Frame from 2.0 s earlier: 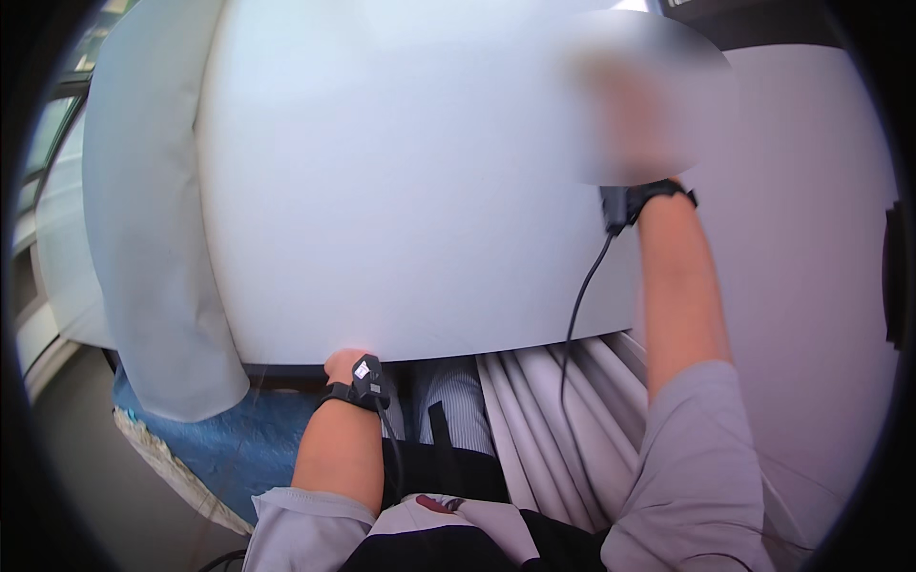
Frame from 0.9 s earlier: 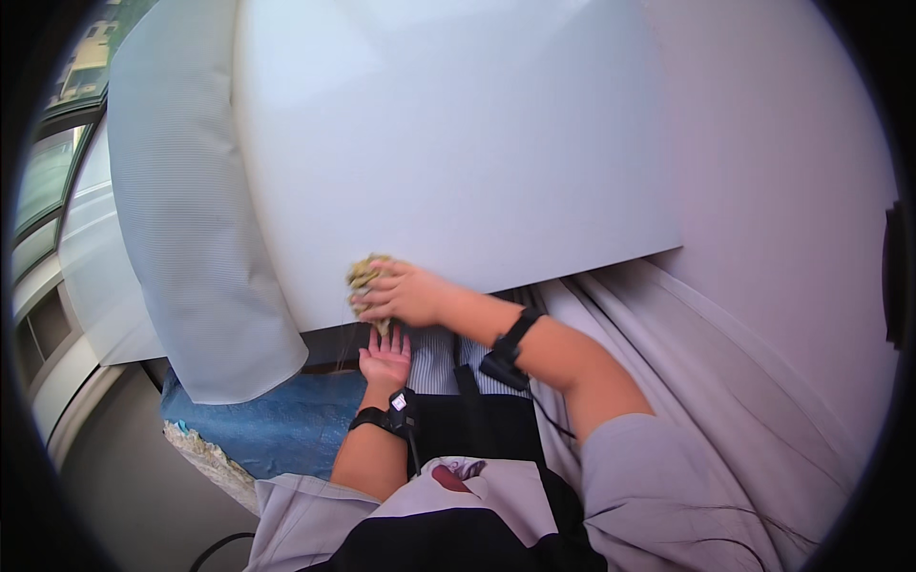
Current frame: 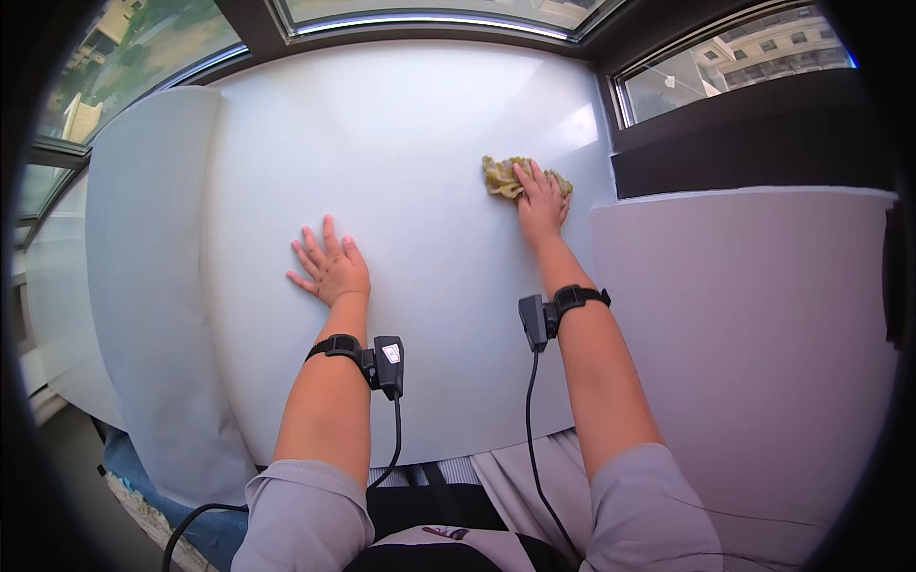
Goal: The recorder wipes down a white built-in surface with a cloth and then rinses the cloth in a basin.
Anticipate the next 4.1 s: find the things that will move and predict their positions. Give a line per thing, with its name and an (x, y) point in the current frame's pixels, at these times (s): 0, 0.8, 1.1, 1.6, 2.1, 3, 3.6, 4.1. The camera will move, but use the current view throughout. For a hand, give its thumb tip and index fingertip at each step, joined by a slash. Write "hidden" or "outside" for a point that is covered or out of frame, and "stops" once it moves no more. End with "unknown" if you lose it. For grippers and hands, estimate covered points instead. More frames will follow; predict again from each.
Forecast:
yellow-green patterned cloth: (518, 179) (519, 225) (337, 166) (354, 285) (391, 277) (493, 244) (537, 266) (458, 355)
left hand: (343, 242)/(322, 218) (286, 429)/(264, 414) (330, 352)/(311, 334) (328, 339)/(312, 320) (319, 346)/(302, 327) unknown
right hand: (521, 194)/(514, 165) (497, 238)/(516, 214) (333, 179)/(332, 151) (363, 306)/(336, 292) (413, 285)/(386, 284) (498, 256)/(493, 229) (532, 283)/(545, 260) (457, 380)/(463, 350)

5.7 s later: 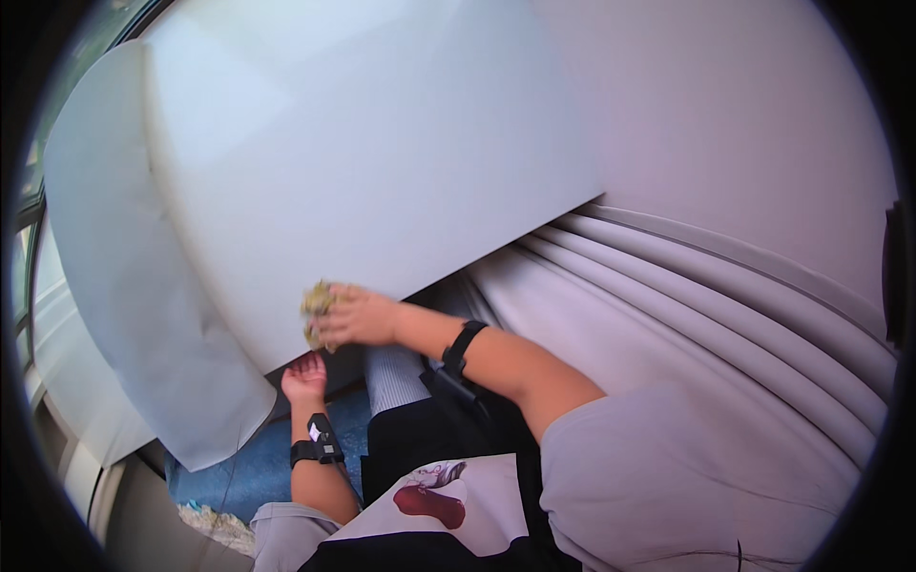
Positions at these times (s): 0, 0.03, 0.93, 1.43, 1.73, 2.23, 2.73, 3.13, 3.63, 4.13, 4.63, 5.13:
yellow-green patterned cloth: (319, 312) (326, 300) (572, 138) (360, 280) (388, 238) (500, 258) hidden hidden hidden hidden hidden hidden
left hand: (283, 358)/(288, 345) (283, 357)/(287, 345) (298, 367)/(313, 351) (300, 372)/(312, 354) unknown
right hand: (343, 311)/(323, 312) (353, 281)/(331, 279) (578, 153)/(579, 132) (382, 303)/(350, 298) (419, 258)/(402, 241) (521, 268)/(514, 244) (566, 236)/(600, 213) (576, 246)/(612, 226) (588, 244)/(622, 224) (587, 243)/(620, 220) (582, 241)/(616, 222) (514, 307)/(515, 298)

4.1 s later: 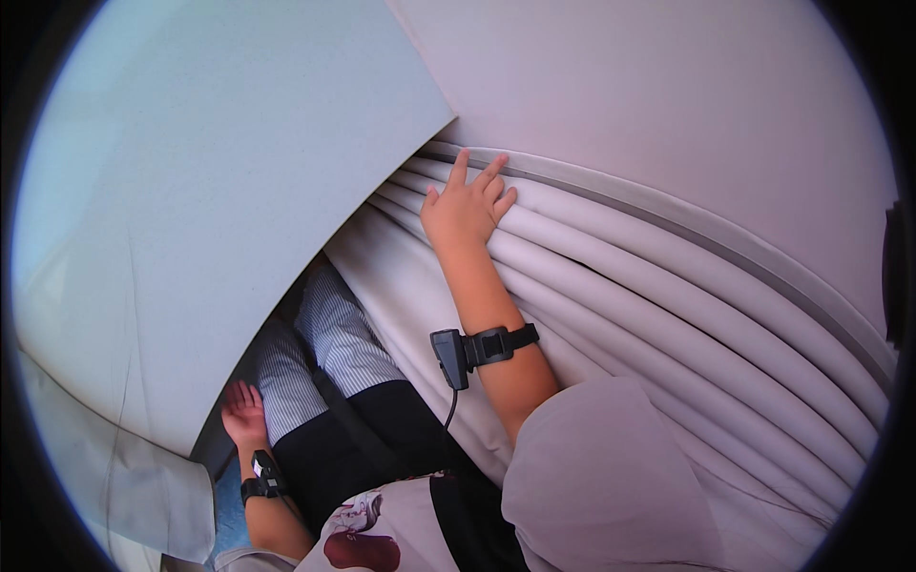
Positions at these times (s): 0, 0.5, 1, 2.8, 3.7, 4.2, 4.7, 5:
yellow-green patterned cloth: hidden hidden hidden (66, 195) (58, 265) (527, 84) (154, 456) (199, 461)
left hand: (219, 397)/(225, 380) (218, 396)/(224, 381) (237, 382)/(239, 366) (190, 373)/(200, 370) (287, 414)/(293, 416) (243, 402)/(239, 397) (209, 555)/(211, 546) unknown
right hand: (435, 186)/(470, 149) (428, 184)/(466, 151) (376, 271)/(376, 257) (102, 310)/(58, 206) (128, 316)/(78, 313) (474, 101)/(515, 77) (170, 464)/(154, 440) (158, 468)/(174, 443)

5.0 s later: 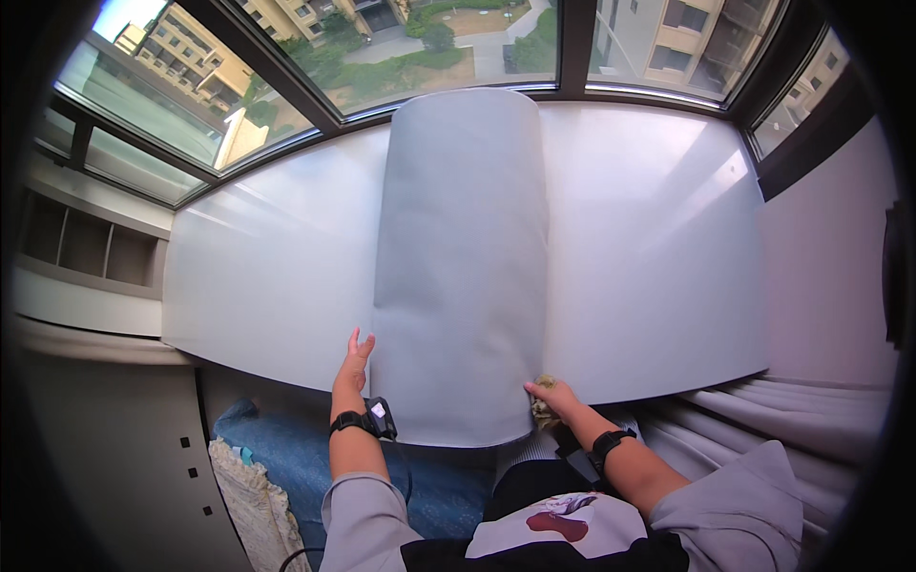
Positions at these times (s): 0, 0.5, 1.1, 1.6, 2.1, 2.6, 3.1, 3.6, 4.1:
yellow-green patterned cloth: (544, 403) (583, 396) (743, 400) (786, 376) (627, 356) (614, 197) (494, 317) (644, 164) (520, 158)
folded grey mat: (462, 260) (489, 271) (676, 294) (721, 276) (714, 247) stops
left hand: (373, 331)/(356, 333) (434, 342)/(412, 337) (653, 358)/(632, 349) (703, 332)/(677, 320) (457, 454)/(467, 455) (437, 423)/(427, 427) (434, 435)/(425, 436) (438, 433)/(425, 435) (451, 441)/(437, 443)
right hand: (525, 382)/(532, 389) (566, 376)/(567, 382) (729, 396)/(725, 396) (777, 371)/(784, 367) (608, 379)/(630, 349) (592, 198)/(611, 177) (522, 332)/(496, 310) (639, 155)/(654, 145) (520, 181)/(513, 159)

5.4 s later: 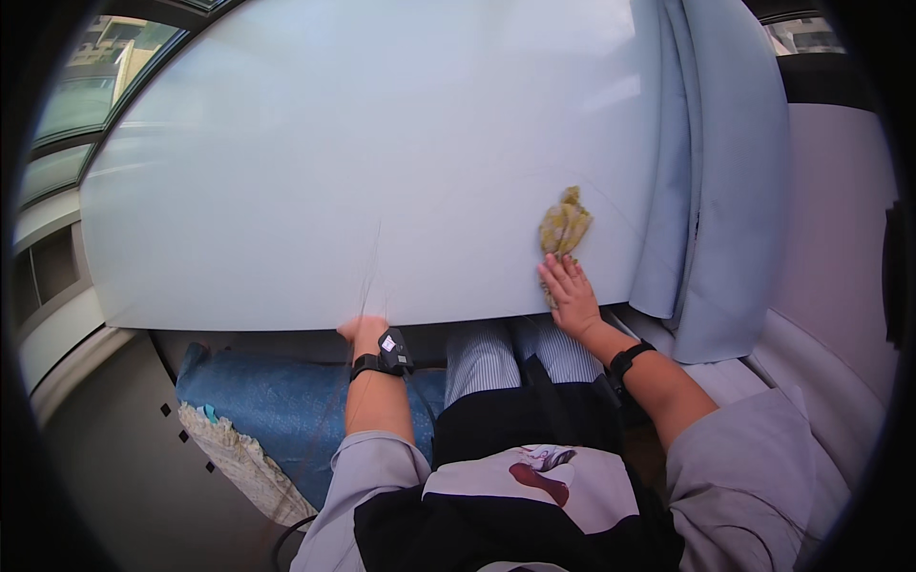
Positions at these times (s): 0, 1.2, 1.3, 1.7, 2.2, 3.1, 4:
yellow-green patterned cloth: (563, 237) (554, 91) (459, 134) (263, 202) (175, 226) (98, 289) (111, 333)
beige curtain: (74, 369) (74, 369) (74, 369) (74, 369) (74, 369) (76, 369) (112, 351)
left hand: (338, 303)/(347, 290) (401, 475)/(402, 469) (385, 475)/(390, 467) (315, 443)/(320, 439) (237, 445)/(243, 442) (95, 368)/(95, 362) (110, 396)/(106, 391)
right hand: (558, 295)/(546, 257) (518, 80)/(526, 84) (452, 108)/(461, 111) (228, 186)/(240, 186) (151, 214)/(160, 215) (83, 275)/(89, 274) (113, 332)/(114, 331)

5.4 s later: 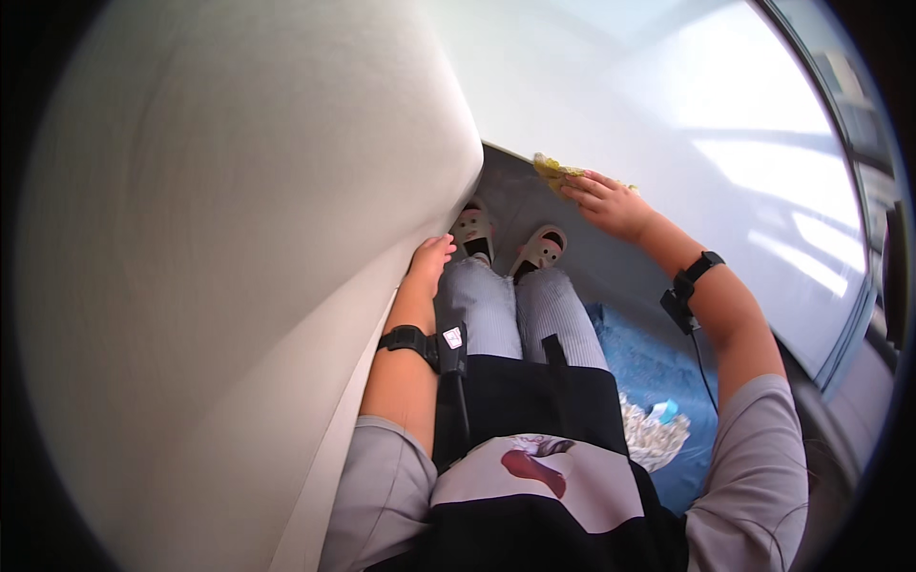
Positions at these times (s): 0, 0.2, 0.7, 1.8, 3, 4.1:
yellow-green patterned cloth: (570, 176) (515, 168) (545, 216) (602, 226) (721, 280) (719, 275)
beige curtain: (258, 243) (217, 259) (146, 276) hidden hidden hidden
left hand: (443, 233)/(447, 236) (407, 215)/(423, 211) (332, 221)/(340, 221) (467, 118)/(456, 129) unknown
right hand: (578, 201)/(571, 194) (524, 210)/(517, 200) (549, 245)/(546, 238) (629, 227)/(606, 229) (731, 268)/(720, 280) (728, 266)/(718, 279)

